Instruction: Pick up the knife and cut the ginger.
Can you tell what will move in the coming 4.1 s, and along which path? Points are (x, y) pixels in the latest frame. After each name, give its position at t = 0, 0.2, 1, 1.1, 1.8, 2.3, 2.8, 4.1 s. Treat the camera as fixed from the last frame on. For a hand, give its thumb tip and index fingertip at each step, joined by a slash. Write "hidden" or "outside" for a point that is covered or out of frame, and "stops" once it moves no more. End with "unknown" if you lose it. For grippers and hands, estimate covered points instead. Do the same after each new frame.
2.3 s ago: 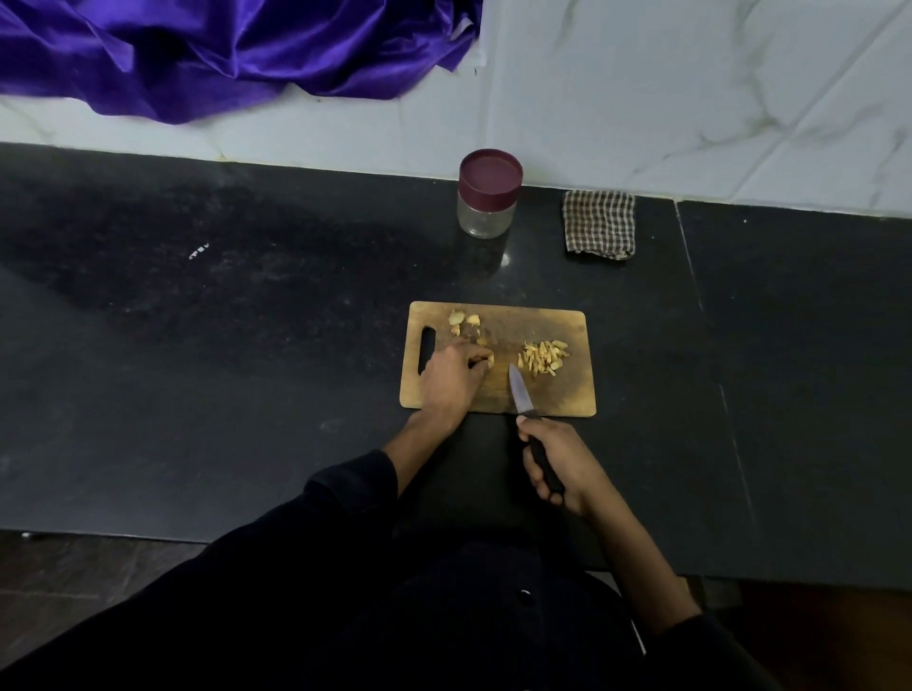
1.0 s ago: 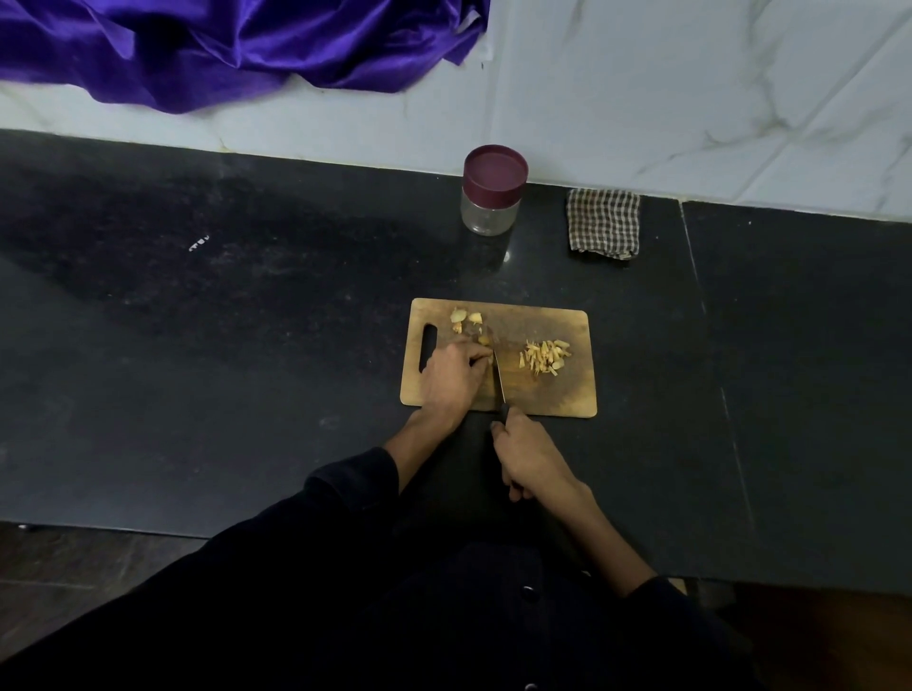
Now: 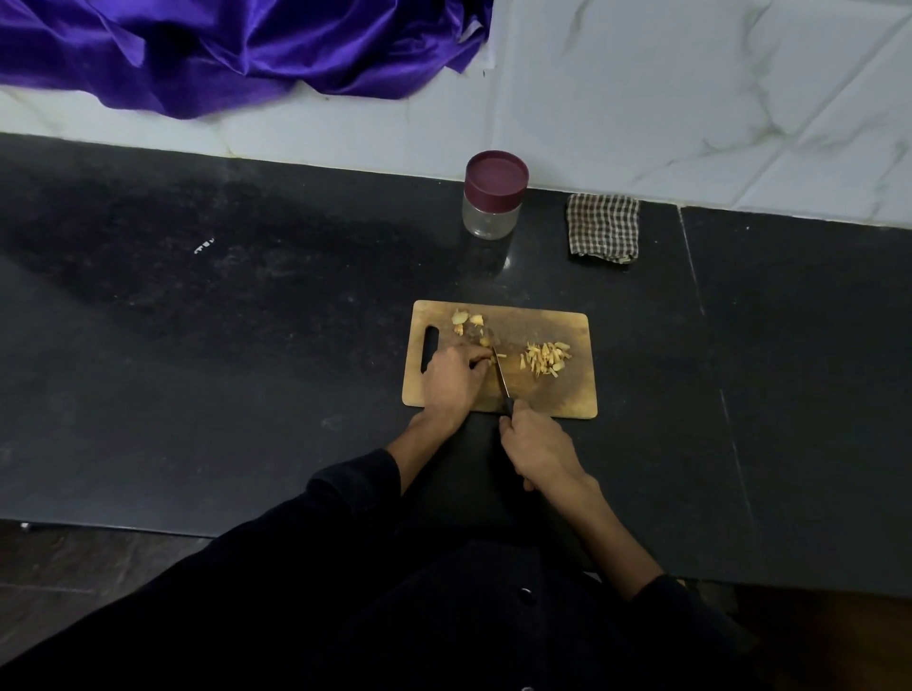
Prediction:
black-handled kitchen knife: (509, 399) (510, 400) (516, 401) (528, 400) stops
small ginger slice: (492, 359) (494, 358) (521, 361) hidden hidden hidden hidden hidden
small ginger slice: (459, 331) (459, 331) (459, 331) (459, 331) hidden hidden (476, 341) (496, 363)
left hand: (486, 360)/(490, 351) (487, 361)/(492, 354) (480, 359)/(479, 353) (482, 359)/(479, 354) (485, 341)/(478, 340) (492, 342)/(478, 338) (484, 342)/(482, 341) (475, 338)/(471, 331)

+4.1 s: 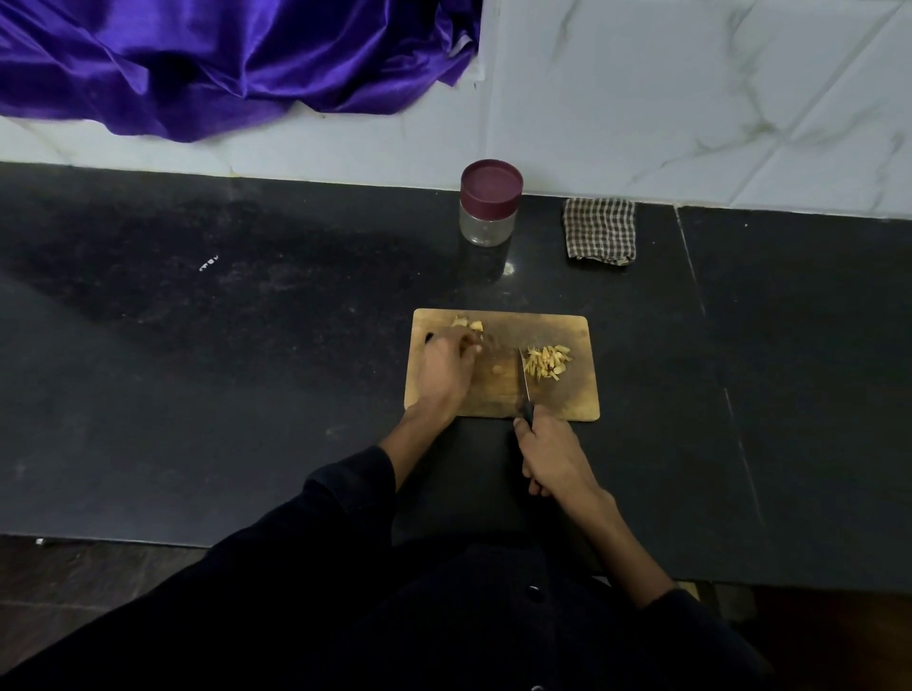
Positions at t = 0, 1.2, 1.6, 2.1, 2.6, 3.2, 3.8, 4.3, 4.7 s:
black-handled kitchen knife: (526, 402) (533, 401) (529, 401) (519, 399) (517, 396) (512, 397) (521, 399) (508, 396) (512, 406)
left hand: (474, 344)/(471, 337) (490, 362)/(494, 359) stops
right hand: (517, 417)/(521, 429) (521, 416)/(527, 428) (519, 416)/(523, 425) (511, 415)/(517, 424) (508, 411)/(514, 420) (502, 412)/(509, 416) (511, 412)/(516, 421) (499, 410)/(504, 416) (505, 424)/(511, 430)

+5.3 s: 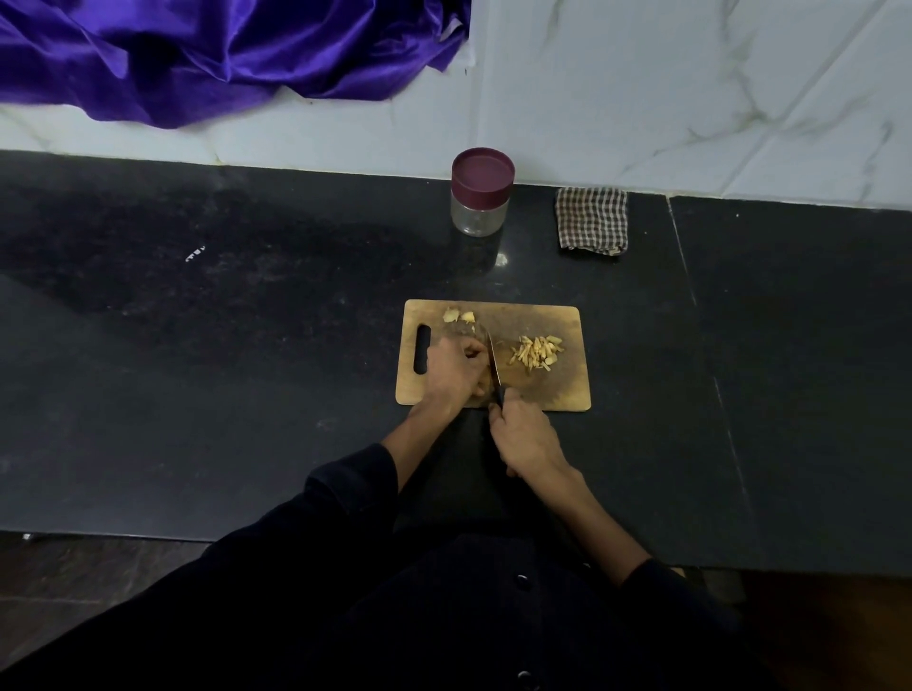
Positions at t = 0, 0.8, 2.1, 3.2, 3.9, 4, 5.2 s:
round ginger slice: (450, 315) (450, 315) (450, 315) (452, 316) (465, 343) (480, 356) (480, 361)
left hand: (482, 355)/(488, 355) (483, 355)/(487, 357) (461, 352)/(470, 347) (453, 318)/(454, 309) (461, 341)/(467, 343) (473, 349)/(475, 350) (469, 315)/(473, 314)

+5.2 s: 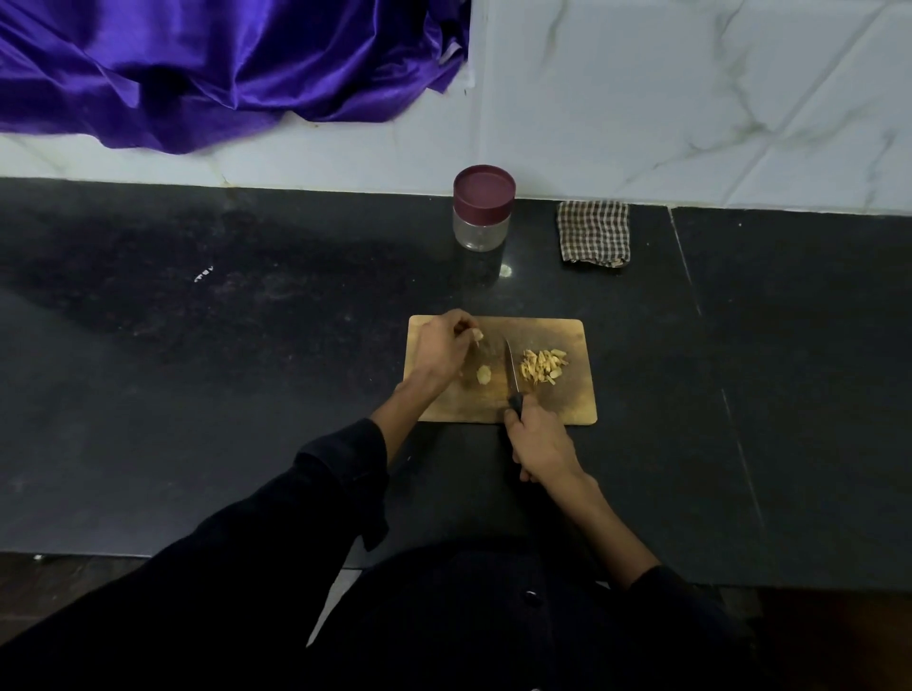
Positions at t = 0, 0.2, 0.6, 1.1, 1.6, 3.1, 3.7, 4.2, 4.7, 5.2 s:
black-handled kitchen knife: (516, 395) (516, 394) (516, 395) (516, 395) (512, 402) (498, 414) (500, 405) (493, 402) (500, 424) (499, 421)
pale ginger chunk: (476, 335) (482, 358) (486, 370) stops
left hand: (472, 330)/(476, 329) (479, 347)/(486, 347) (486, 363)/(489, 363) (480, 367)/(478, 353) (483, 378)/(482, 362) stops
right hand: (508, 408)/(513, 417) (509, 408)/(513, 417) (507, 408)/(513, 415) (506, 407)/(512, 415) (502, 416)/(507, 426) (489, 433)/(498, 436) (492, 419)/(500, 425) (485, 418)/(493, 424) (491, 438)/(500, 443) (494, 436)/(501, 440)

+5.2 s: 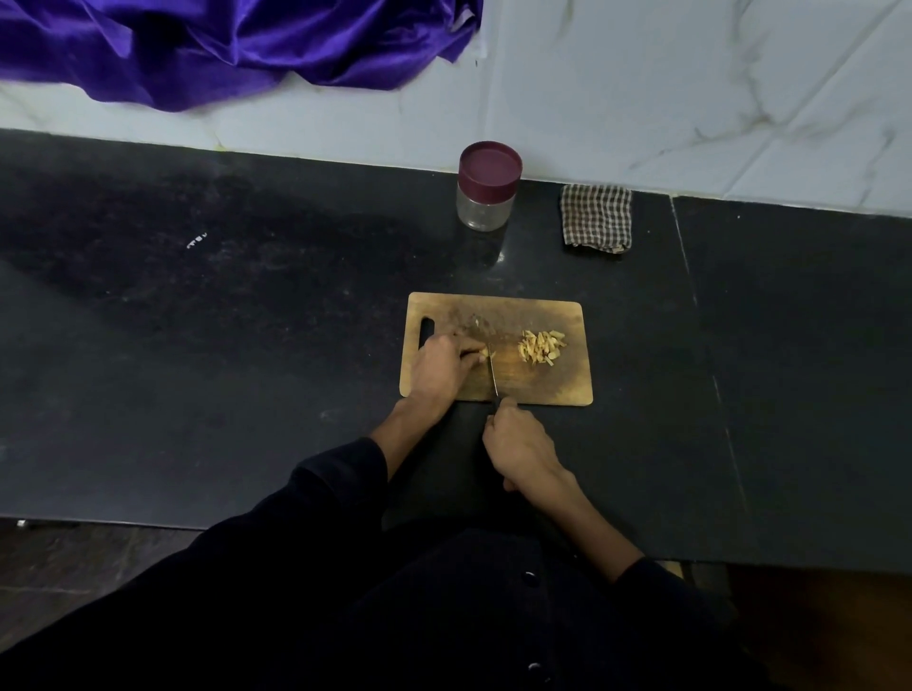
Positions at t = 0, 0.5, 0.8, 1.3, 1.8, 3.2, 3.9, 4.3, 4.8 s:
black-handled kitchen knife: (497, 400) (520, 396) (505, 387) (493, 376) (492, 390) (493, 378) (494, 400) (520, 391) (500, 385)
right hand: (493, 414)/(499, 419) (509, 408)/(512, 419) (495, 401)/(499, 408) (484, 390)/(491, 398) (483, 407)/(492, 410) (485, 393)/(492, 402) (485, 417)/(493, 423) (509, 405)/(512, 417) (490, 398)/(494, 406)

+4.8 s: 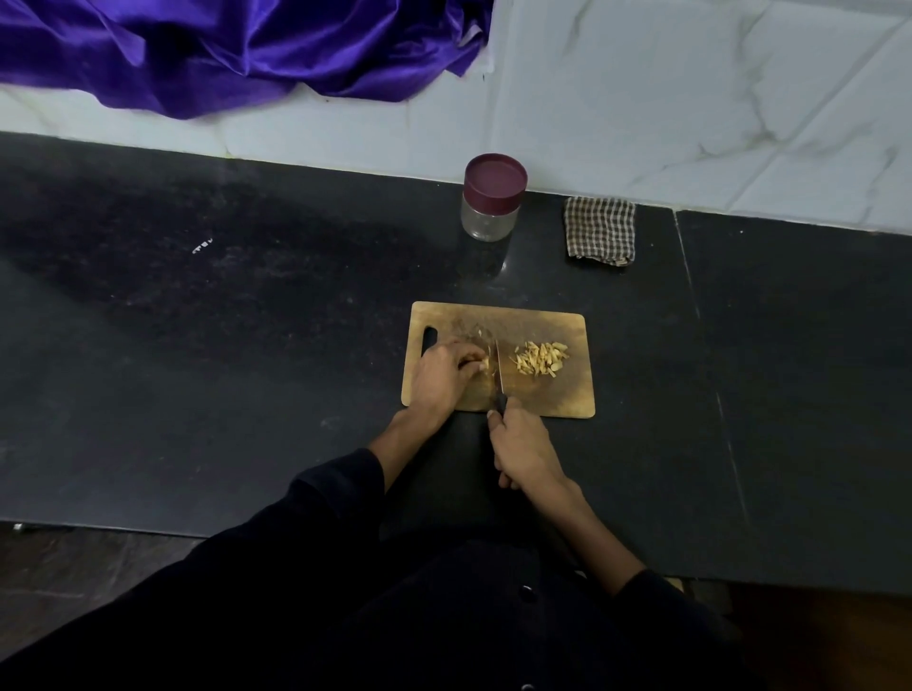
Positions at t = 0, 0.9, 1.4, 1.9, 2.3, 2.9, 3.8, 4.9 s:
black-handled kitchen knife: (502, 396) (494, 385) (496, 408) (508, 397) (496, 391) (490, 396) (512, 402) (529, 389)
right hand: (492, 409)/(496, 417) (485, 400)/(490, 406) (485, 427)/(494, 433) (498, 412)/(503, 420) (487, 406)/(493, 412) (483, 416)/(493, 416) (502, 418)/(501, 427) (524, 403)/(528, 406)

